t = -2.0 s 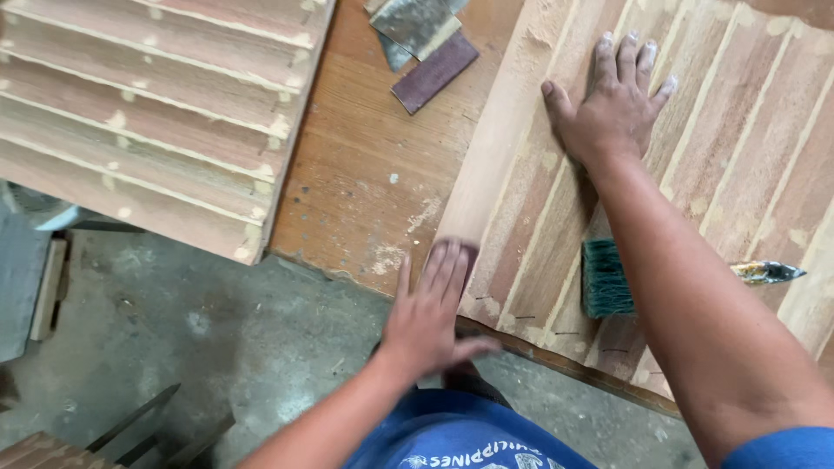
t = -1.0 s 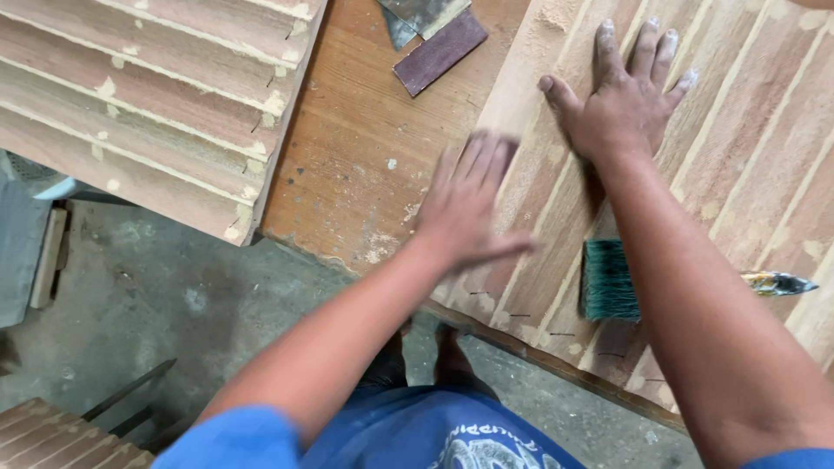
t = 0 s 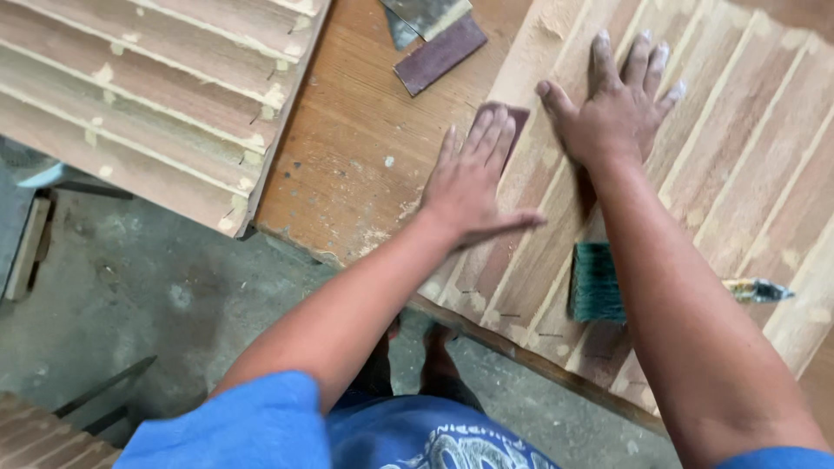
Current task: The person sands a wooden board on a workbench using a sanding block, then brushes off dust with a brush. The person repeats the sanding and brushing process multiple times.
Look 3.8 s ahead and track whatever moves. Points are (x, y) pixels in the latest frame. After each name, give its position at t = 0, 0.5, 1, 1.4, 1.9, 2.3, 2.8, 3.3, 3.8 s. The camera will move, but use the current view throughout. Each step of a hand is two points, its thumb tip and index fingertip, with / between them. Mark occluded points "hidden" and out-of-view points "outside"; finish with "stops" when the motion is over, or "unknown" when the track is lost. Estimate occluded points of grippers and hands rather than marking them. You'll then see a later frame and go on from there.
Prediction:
maroon sandpaper sanding block: (496, 130) (480, 163) (467, 193) (512, 101) (509, 110) (503, 119) (470, 188) (487, 152) (504, 125)
left hand: (554, 217)/(510, 118) (532, 247)/(497, 145) (514, 285)/(483, 176) (571, 178)/(529, 93) (568, 196)/(524, 101) (563, 204)/(522, 101) (535, 278)/(493, 175) (549, 220)/(512, 141) (569, 180)/(529, 113)
right hand: (542, 87)/(600, 36) (541, 83)/(600, 37) (541, 82)/(602, 36) (565, 71)/(603, 35) (565, 69)/(602, 35) (565, 68)/(603, 34) (561, 71)/(603, 35) stops

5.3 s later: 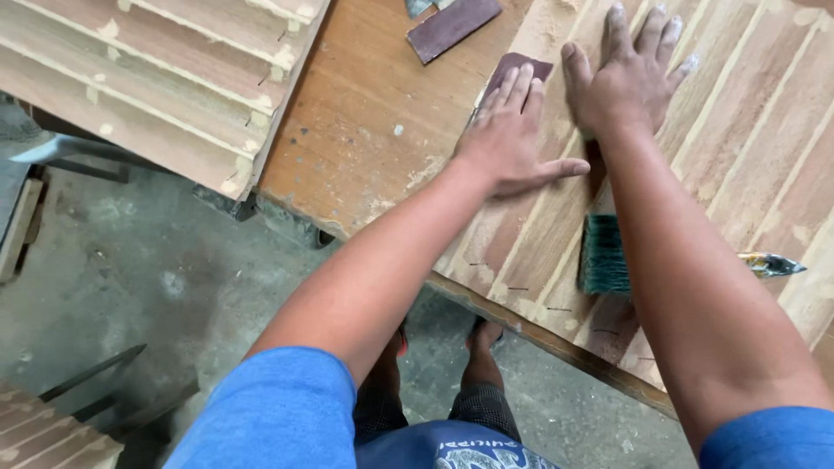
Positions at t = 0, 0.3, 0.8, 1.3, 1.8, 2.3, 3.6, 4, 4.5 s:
maroon sandpaper sanding block: (516, 83) (429, 249) (429, 242) (446, 211) (446, 197) (470, 154) (443, 204) (442, 208) (442, 214)
left hand: (593, 167)/(540, 77) (487, 350)/(450, 246) (492, 341)/(447, 240) (519, 297)/(467, 204) (525, 281)/(471, 187) (556, 231)/(497, 141) (522, 307)/(468, 204) (509, 311)/(463, 212) (507, 317)/(463, 216)

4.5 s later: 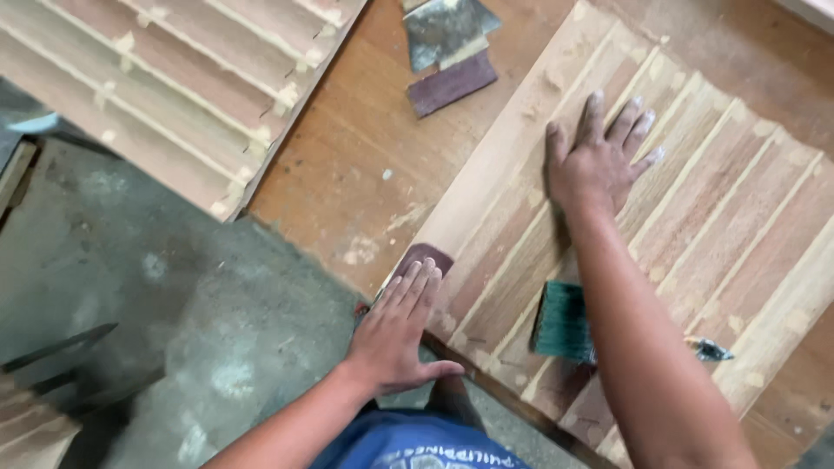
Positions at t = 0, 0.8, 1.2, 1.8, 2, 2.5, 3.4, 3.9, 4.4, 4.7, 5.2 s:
maroon sandpaper sanding block: (418, 268) (465, 200) (498, 144) (526, 112) (520, 118) (288, 324) (205, 379) (268, 333) (373, 244) (414, 268) (413, 258)
paintbrush with green bristles: (571, 324) (571, 324) (571, 324) (571, 324) (571, 324) (596, 334) (550, 96) (660, 39) (678, 192) stops
left hand: (463, 374)/(437, 273) (513, 299)/(488, 193) (549, 245)/(514, 157) (559, 173)/(544, 115) (493, 159)/(563, 114) (266, 329)/(274, 308) (199, 392)/(191, 375) (260, 348)/(244, 332) (363, 272)/(390, 222) (424, 323)/(431, 268) (436, 371)/(425, 256)
right hand: (555, 122)/(599, 92) (559, 125)/(596, 96) (564, 126)/(597, 95) (594, 122)/(609, 94) (623, 129)/(659, 102) (609, 338)/(624, 376) (549, 95)/(561, 113) (629, 47)/(662, 60) (647, 193)/(725, 168) (497, 158)/(558, 117) (495, 149)/(546, 123)

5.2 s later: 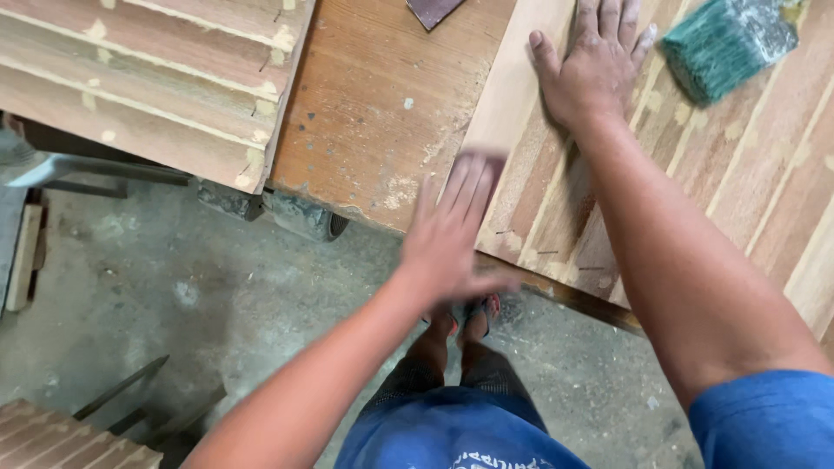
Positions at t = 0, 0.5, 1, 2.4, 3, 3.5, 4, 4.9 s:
maroon sandpaper sanding block: (474, 176) (463, 215) (475, 183) (469, 215) (490, 158) (512, 109) (495, 130) (515, 104)
left hand: (528, 289)/(487, 170) (508, 323)/(474, 215) (531, 283)/(488, 171) (543, 299)/(486, 207) (566, 235)/(509, 145) (598, 189)/(530, 98) (576, 217)/(512, 122) (591, 187)/(534, 95)
right hand: (536, 31)/outside (538, 29)/outside (539, 30)/outside (540, 28)/outside (534, 35)/outside (555, 24)/outside (564, 28)/outside (574, 28)/outside

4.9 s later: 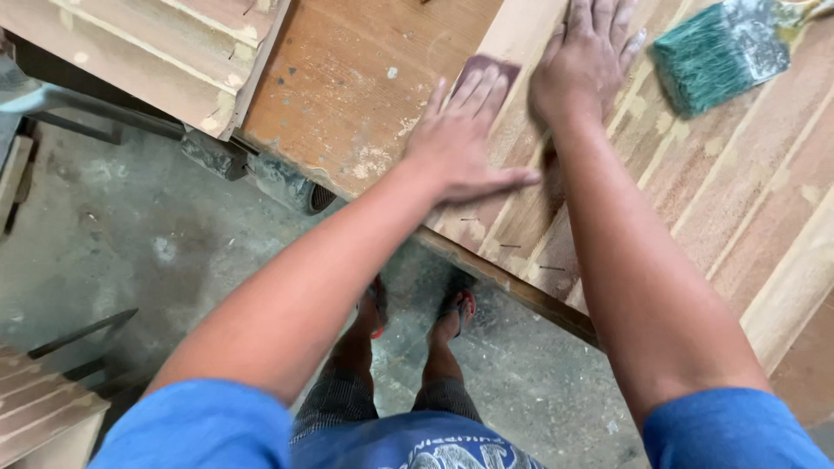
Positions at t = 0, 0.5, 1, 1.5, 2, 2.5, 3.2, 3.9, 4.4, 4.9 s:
maroon sandpaper sanding block: (483, 82) (491, 83) (471, 104) (456, 133) (426, 178) (422, 184) (510, 21) (514, 28) (610, 210) (572, 186)
left hand: (546, 177)/(507, 78) (528, 192)/(517, 66) (515, 207)/(491, 104) (495, 234)/(472, 125) (472, 285)/(445, 172) (467, 298)/(440, 182) (562, 85)/(529, 18) (514, 16)/(529, 12) (466, 11)/outside (466, 14)/outside
right hand: (560, 17)/outside (565, 27)/outside (553, 28)/outside (557, 26)/outside (556, 24)/outside (556, 23)/outside (565, 31)/outside (501, 45)/outside (589, 215)/(592, 222) (656, 55)/(739, 72)

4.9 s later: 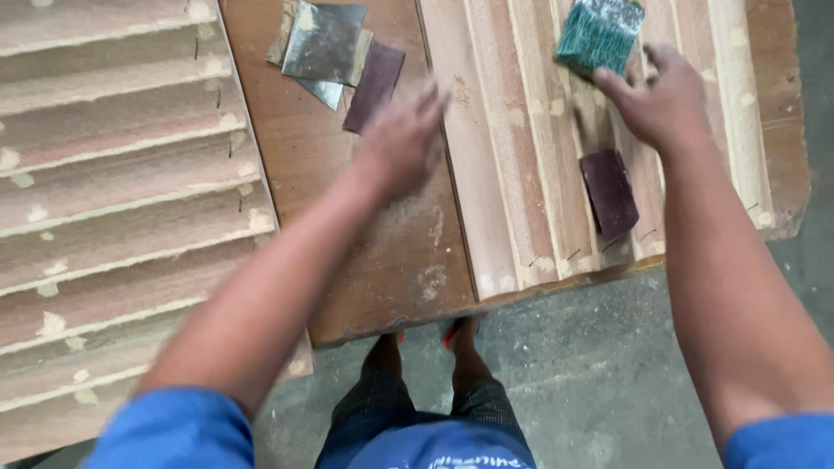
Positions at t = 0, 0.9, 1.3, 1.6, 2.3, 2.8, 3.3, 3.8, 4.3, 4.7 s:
maroon sandpaper sanding block: (609, 193) (609, 193) (609, 193) (609, 193) (609, 193) (611, 196) (606, 212) (497, 233) (504, 227) (504, 124)
paintbrush with green bristles: (605, 23) (491, 103) (504, 168) (479, 58) (691, 92) (676, 80) stops
left hand: (437, 135)/(453, 88) (436, 169)/(435, 120) (439, 167)/(436, 121) (435, 164)/(431, 117) (450, 178)/(459, 139) (447, 171)/(431, 119) (448, 165)/(432, 118) (536, 282)/(504, 211) (576, 269)/(499, 213) (583, 158)/(487, 108)
right hand: (593, 74)/(646, 47) (497, 109)/(497, 99) (522, 166)/(510, 173) (490, 59)/(486, 49) (728, 96)/(722, 100) (583, 211)/(617, 175) (596, 210)/(614, 186) (550, 211)/(573, 169) (497, 79)/(516, 22) (510, 74)/(521, 22)

